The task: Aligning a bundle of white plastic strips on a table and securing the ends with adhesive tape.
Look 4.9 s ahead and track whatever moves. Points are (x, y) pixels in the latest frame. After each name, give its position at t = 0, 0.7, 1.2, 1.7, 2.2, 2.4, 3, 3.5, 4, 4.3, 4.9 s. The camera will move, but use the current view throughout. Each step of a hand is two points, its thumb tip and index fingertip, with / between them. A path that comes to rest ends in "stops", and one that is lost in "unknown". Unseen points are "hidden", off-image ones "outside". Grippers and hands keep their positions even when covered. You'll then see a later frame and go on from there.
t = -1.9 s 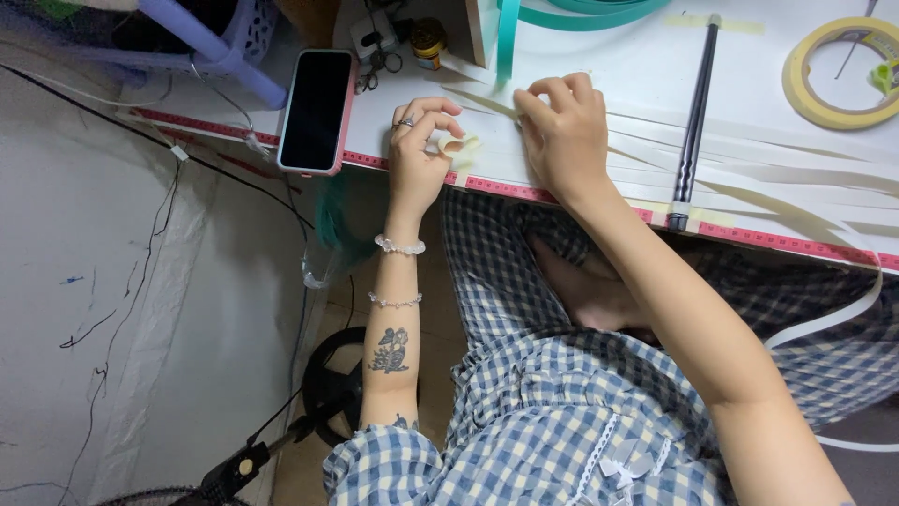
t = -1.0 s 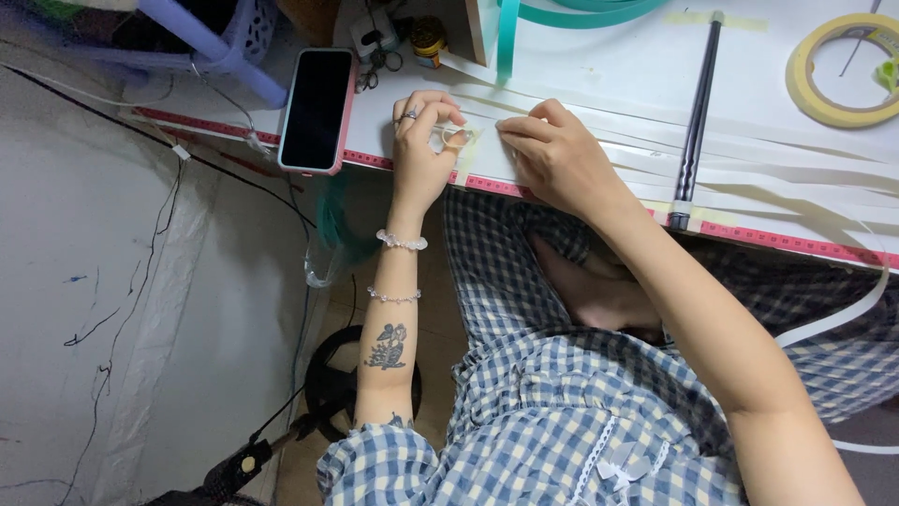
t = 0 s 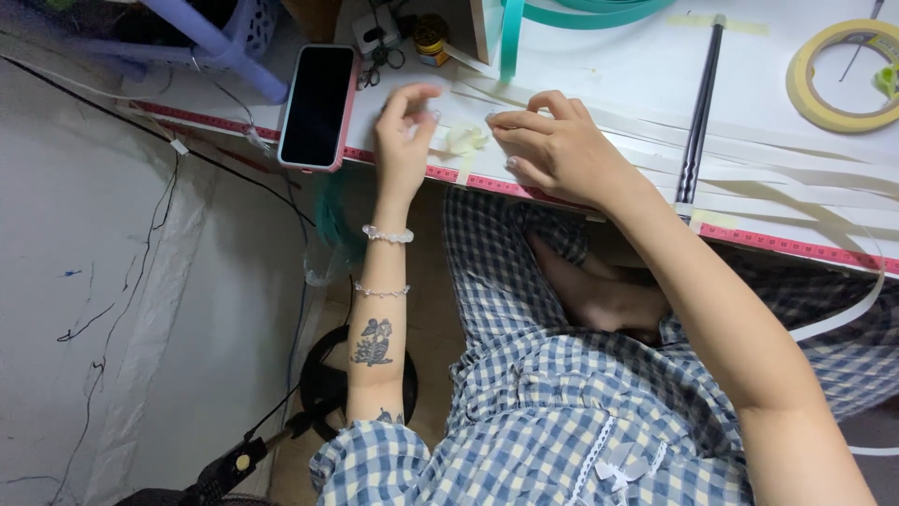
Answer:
bundle of white plastic strips: (664, 160) (663, 166) (663, 163) (668, 161) (663, 161) (673, 157) (665, 161) (699, 164) (660, 166) stops
left hand: (432, 116)/(437, 91) (447, 183)/(422, 144) (449, 179)/(429, 127) (444, 176)/(427, 131) (462, 172)/(454, 130) (464, 171)/(455, 129) (464, 172)/(455, 131) (464, 173)/(452, 133) (420, 146)/(418, 116) (437, 144)/(440, 136) (434, 146)/(446, 127)
right hand: (513, 161)/(494, 136) (512, 163)/(493, 134) (512, 160)/(499, 142) (530, 136)/(491, 129) (503, 143)/(487, 132) (565, 193)/(549, 168) (738, 194)/(737, 162) (624, 197)/(621, 152) (501, 180)/(484, 146) stops

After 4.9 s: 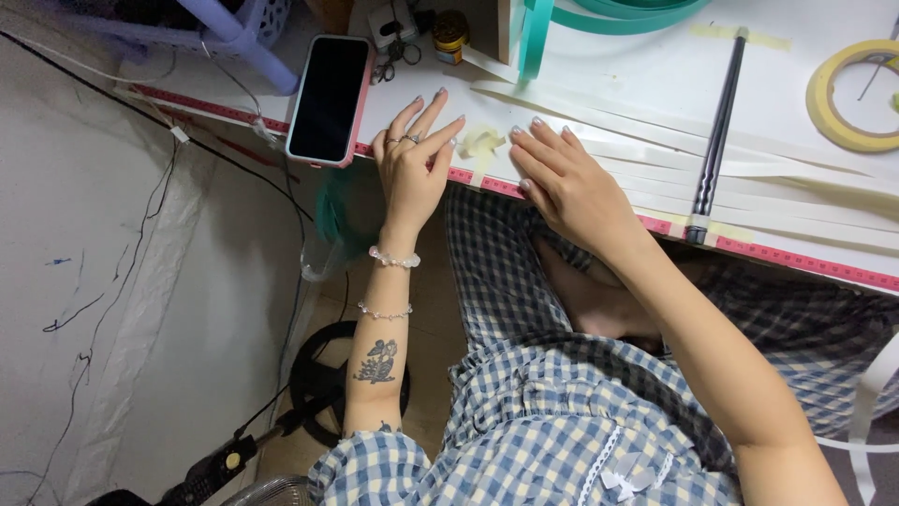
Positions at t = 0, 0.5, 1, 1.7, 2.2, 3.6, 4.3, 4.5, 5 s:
piece of pale yellow masking tape: (483, 143) (483, 143) (483, 143) (487, 135) (494, 124) (499, 113) (494, 109) stops
left hand: (451, 142)/(464, 124) (452, 146)/(464, 119) (460, 156)/(468, 140) (494, 128)/(475, 149) (481, 122)/(488, 118) (535, 180)/(502, 122) (532, 182)/(495, 155) (532, 183)/(494, 164) (521, 174)/(492, 139)
right hand: (520, 180)/(506, 148) (524, 182)/(507, 147) (519, 180)/(503, 148) (520, 179)/(503, 148) (520, 181)/(503, 148) (523, 182)/(504, 147) (506, 117)/(503, 110) (507, 119)/(509, 113) (480, 125)/(476, 133)

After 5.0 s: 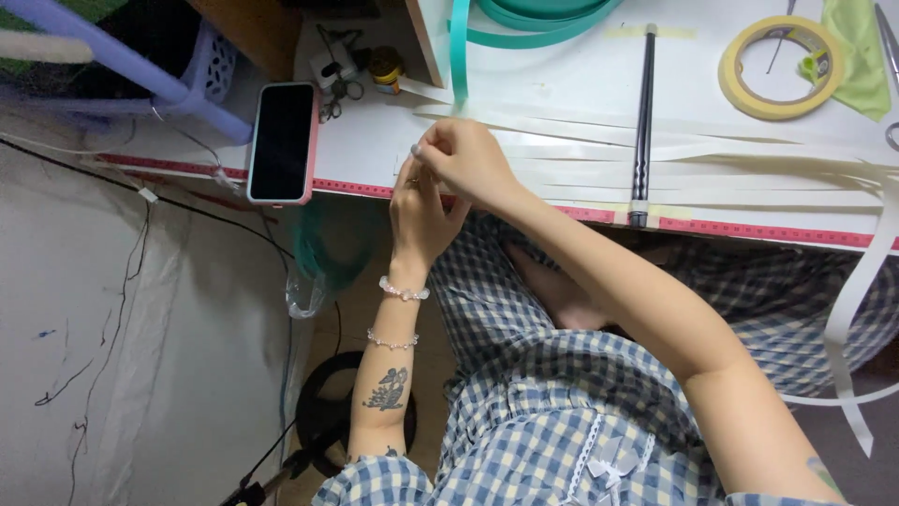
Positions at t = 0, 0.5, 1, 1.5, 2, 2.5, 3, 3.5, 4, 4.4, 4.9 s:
piece of pale yellow masking tape: (435, 125) (431, 125) (434, 125) (434, 122) (438, 132) (436, 133) (437, 138) (433, 139) (438, 146) (432, 148) (435, 153)
left hand: (469, 185)/(437, 157) (462, 178)/(434, 140) (461, 177)/(425, 135) (461, 179)/(428, 138) (461, 178)/(430, 138) (460, 176)/(421, 134) (461, 178)/(424, 136) (459, 175)/(407, 133) (426, 131)/(433, 127) (414, 127)/(430, 114) (434, 139)/(428, 140)
right hand: (421, 146)/(420, 154) (437, 200)/(430, 192) (479, 133)/(465, 130) (462, 124)/(453, 124) (467, 131)/(455, 131) (457, 133)/(447, 123) (520, 75)/(507, 75) (456, 148)/(450, 137) (461, 140)/(449, 129) (466, 145)/(449, 130) (460, 139)/(451, 139)

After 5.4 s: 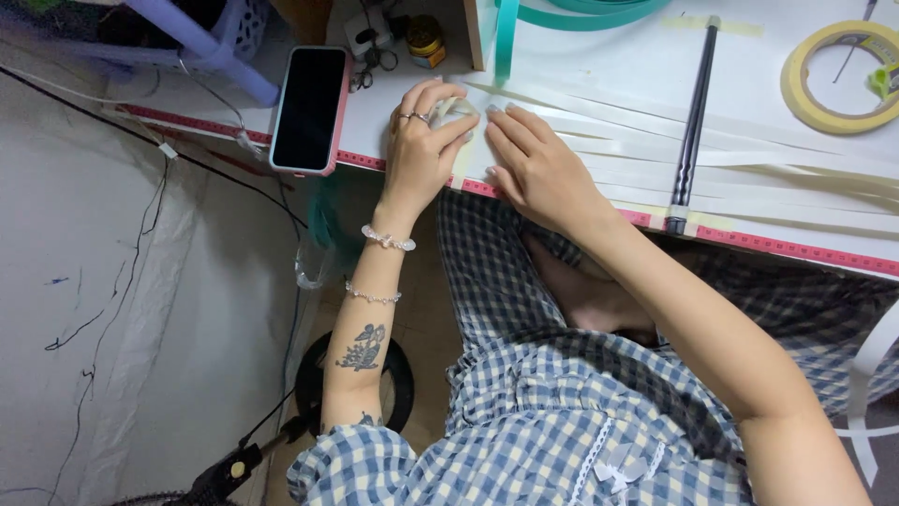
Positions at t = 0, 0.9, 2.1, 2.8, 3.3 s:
left hand: (468, 124)/(476, 121) (468, 123)/(476, 115) (462, 124)/(478, 112) (465, 126)/(478, 112) (479, 108)/(480, 115)

